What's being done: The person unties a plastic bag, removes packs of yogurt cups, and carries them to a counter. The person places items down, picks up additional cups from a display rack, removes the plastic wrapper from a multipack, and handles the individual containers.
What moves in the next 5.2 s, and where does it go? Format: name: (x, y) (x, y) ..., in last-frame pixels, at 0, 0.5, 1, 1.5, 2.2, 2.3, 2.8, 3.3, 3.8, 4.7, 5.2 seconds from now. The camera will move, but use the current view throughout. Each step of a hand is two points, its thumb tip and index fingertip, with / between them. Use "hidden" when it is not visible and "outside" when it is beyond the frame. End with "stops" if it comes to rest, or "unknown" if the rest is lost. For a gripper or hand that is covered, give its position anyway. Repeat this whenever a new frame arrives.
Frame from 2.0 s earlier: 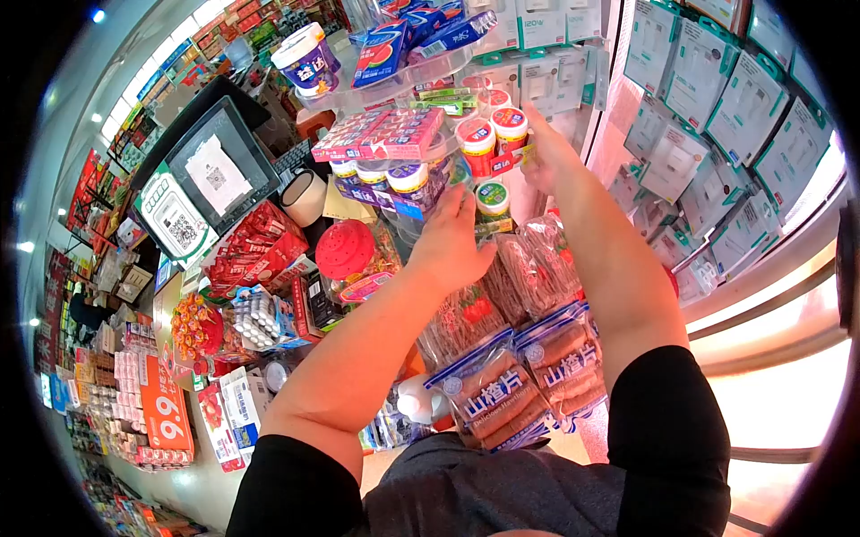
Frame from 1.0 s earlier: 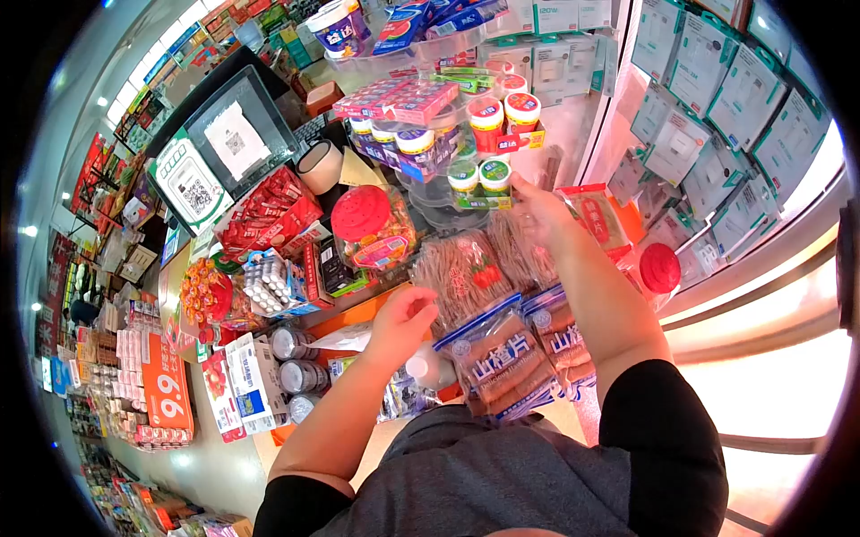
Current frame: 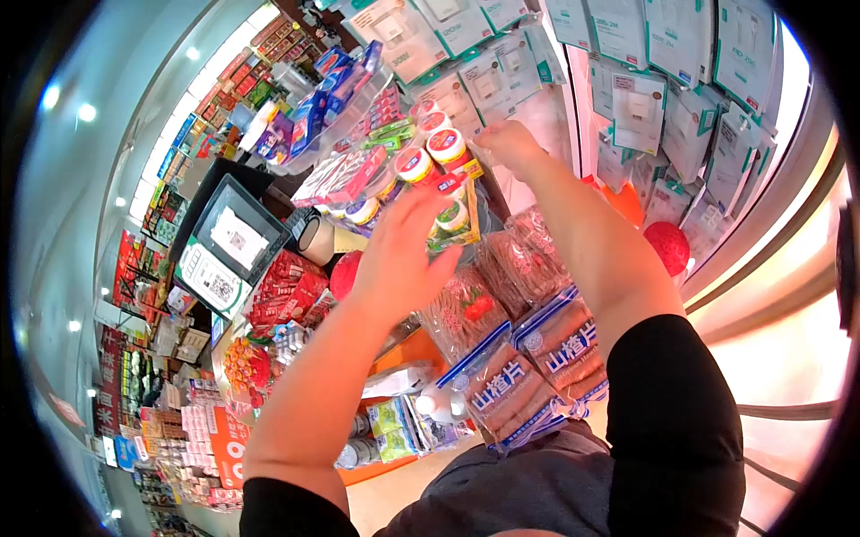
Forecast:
green gum cup multipack: (450, 220) (450, 220) (450, 220) (450, 220) (450, 220) (450, 220) (450, 220) (450, 220) (450, 220) (449, 256) (415, 451)
red gum cup multipack: (431, 153) (448, 166) (432, 162) (433, 162) (432, 160) (433, 159) (425, 166) (433, 165) stops
clear plastic wrapper: hidden hidden hidden hidden hidden hidden (501, 179) (502, 175) (490, 212) (507, 299) hidden
left hand: (451, 251)/(446, 203) (461, 125)/(453, 111) (443, 124)/(443, 123) (449, 118)/(448, 117) (444, 115)/(445, 118) (444, 115)/(445, 116) (443, 123)/(440, 121) (448, 118)/(454, 109) (375, 347)/(376, 336) (390, 467)/(388, 460) (352, 450)/(391, 430)
right hand: (474, 138)/(477, 143) (465, 125)/(464, 118) (461, 125)/(463, 124) (456, 117)/(460, 123) (460, 123)/(458, 124) (455, 121)/(455, 121) (512, 157)/(507, 165) (514, 157)/(516, 163) (483, 190)/(487, 194) (467, 261)/(462, 264) (484, 466)/(456, 443)

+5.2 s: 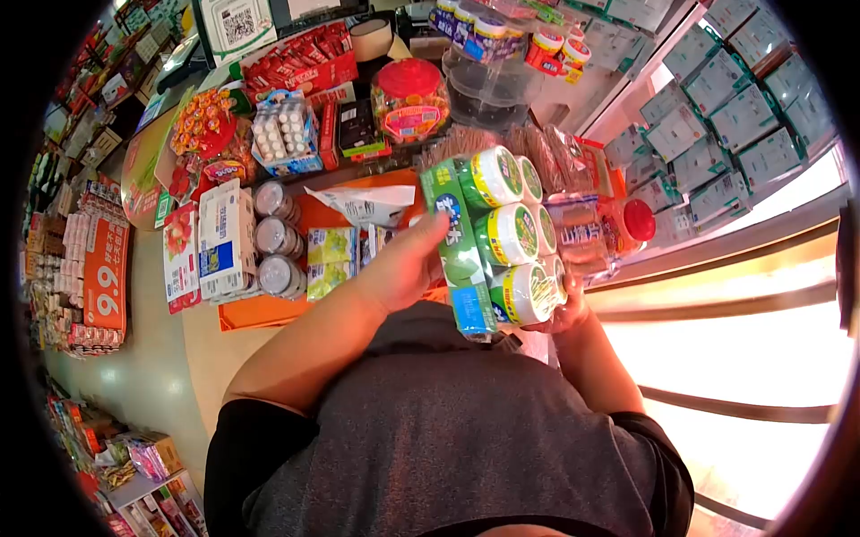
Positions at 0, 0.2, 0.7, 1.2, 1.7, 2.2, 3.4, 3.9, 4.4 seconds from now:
green gum cup multipack: (492, 242) (468, 239) (375, 212) (363, 217) (384, 267) (391, 286) (418, 284) (426, 289) (408, 287)
clear plastic wrapper: hidden hidden hidden hidden (487, 277) hidden (503, 264) hidden hidden
left hand: (440, 210)/(478, 208) (411, 200)/(473, 197) (331, 201)/(379, 189) (295, 212)/(350, 184) (372, 333)/(341, 196) (366, 332)/(383, 212) (410, 325)/(410, 206) (412, 333)/(414, 213) (395, 316)/(401, 223)
right hand: (567, 272)/(508, 258) (564, 272)/(485, 288) (492, 364)/(468, 364) (500, 318)/(502, 314) (447, 305)/(442, 245) (446, 311)/(418, 269) (464, 276)/(471, 266) (460, 279)/(462, 269) (430, 334)/(433, 329)

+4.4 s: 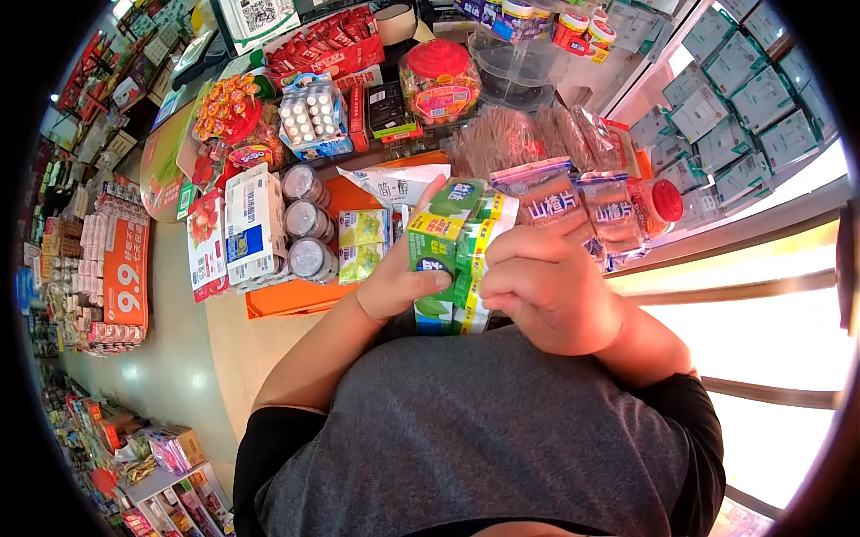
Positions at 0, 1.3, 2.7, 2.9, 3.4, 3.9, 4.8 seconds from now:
green gum cup multipack: (461, 255) (460, 253) (468, 251) (471, 250) (493, 265) (508, 274) (499, 248)
clear plastic wrapper: hidden (497, 333) (517, 266) (518, 267) (538, 179) (450, 78) (598, 215)
left hand: (451, 283)/(446, 194) (432, 245)/(460, 203) (414, 202)/(473, 181) (415, 203)/(476, 178) (451, 219)/(514, 198) (483, 239)/(526, 221) (463, 190)/(501, 199)
right hand: (489, 299)/(495, 291) (480, 335)/(488, 322) (507, 288)/(526, 265) (527, 274)/(542, 270) (542, 141)/(557, 145) (454, 96)/(471, 88) (599, 183)/(596, 192)

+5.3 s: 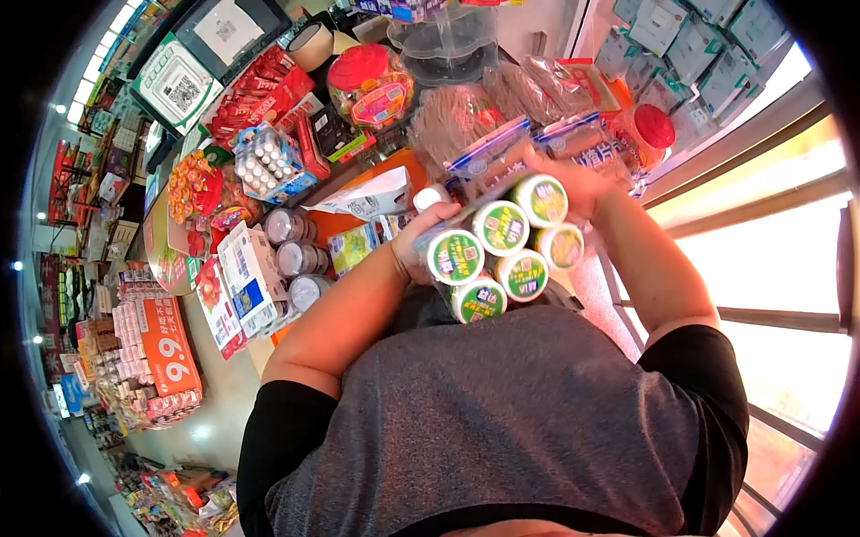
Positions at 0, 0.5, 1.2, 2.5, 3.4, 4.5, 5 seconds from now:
green gum cup multipack: (501, 247) (532, 205) (506, 27) (489, 12) stops
clear plastic wrapper: (591, 228) (615, 271) hidden hidden hidden hidden hidden
left hand: (452, 200)/(493, 222) (417, 156)/(485, 190) (386, 202)/(438, 202) (368, 229)/(416, 224) (379, 224)/(418, 219) (326, 216)/(359, 191) (334, 228)/(335, 222)
right hand: (522, 152)/(498, 190) (570, 203)/(540, 217) (539, 70)/(526, 74) (523, 30)/(508, 33) (517, 58)/(507, 62) (348, 242)/(320, 226) (355, 208)/(337, 212)

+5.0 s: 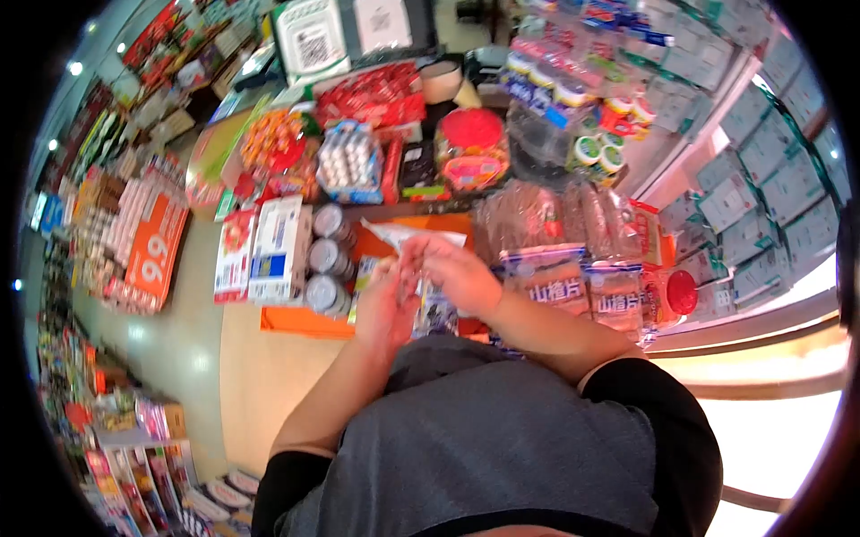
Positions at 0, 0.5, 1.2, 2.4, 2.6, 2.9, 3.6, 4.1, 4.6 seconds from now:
purple gum cup multipack: (544, 86) (544, 86) (543, 89) (525, 85) (524, 91) (521, 93) (533, 98) (556, 156) (567, 311)
left hand: (394, 264)/(396, 258) (410, 288)/(405, 265) (361, 350)/(363, 356) (360, 351)/(368, 366) (361, 351)/(368, 366) (363, 346)/(370, 360) (353, 336)/(360, 366) (367, 330)/(364, 353) (502, 297)/(515, 284)
right hand: (422, 260)/(405, 253) (437, 246)/(394, 261) (583, 92)/(563, 113) (554, 82)/(547, 95) (553, 87)/(546, 98) (551, 87)/(542, 97) (542, 92)/(542, 106) (599, 189)/(590, 172) (569, 336)/(602, 283)

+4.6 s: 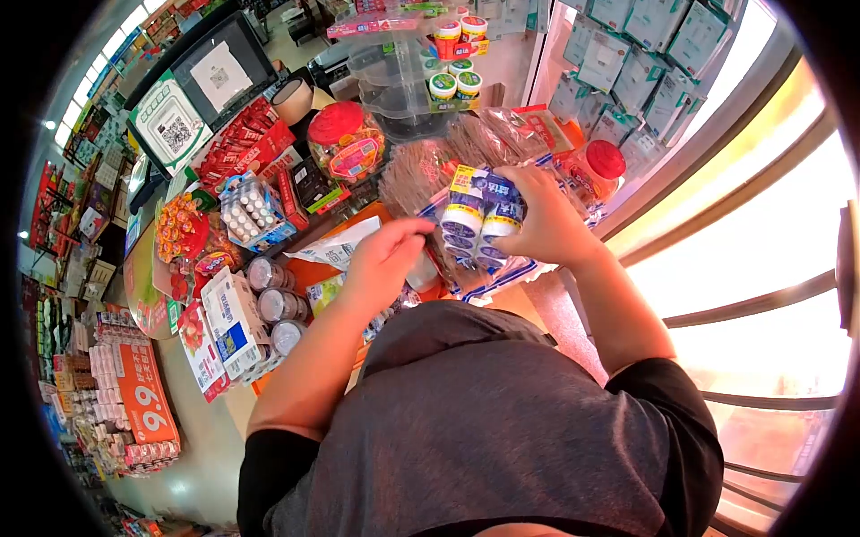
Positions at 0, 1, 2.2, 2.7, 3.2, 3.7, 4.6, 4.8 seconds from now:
purple gum cup multipack: (481, 215) (494, 197) (498, 200) (484, 208) (486, 221) (488, 220) (497, 219) (499, 220)
left hand: (420, 239)/(427, 222) (476, 238)/(481, 208) (477, 230)/(475, 206) (476, 219)/(462, 173) (503, 257)/(481, 191) (508, 252)/(496, 186) stops
right hand: (502, 238)/(503, 175) (496, 244)/(504, 197) (504, 238)/(504, 188) (505, 211)/(506, 168) (516, 220)/(513, 215) (521, 216)/(524, 218) (530, 296)/(527, 290) (539, 285)/(539, 283)

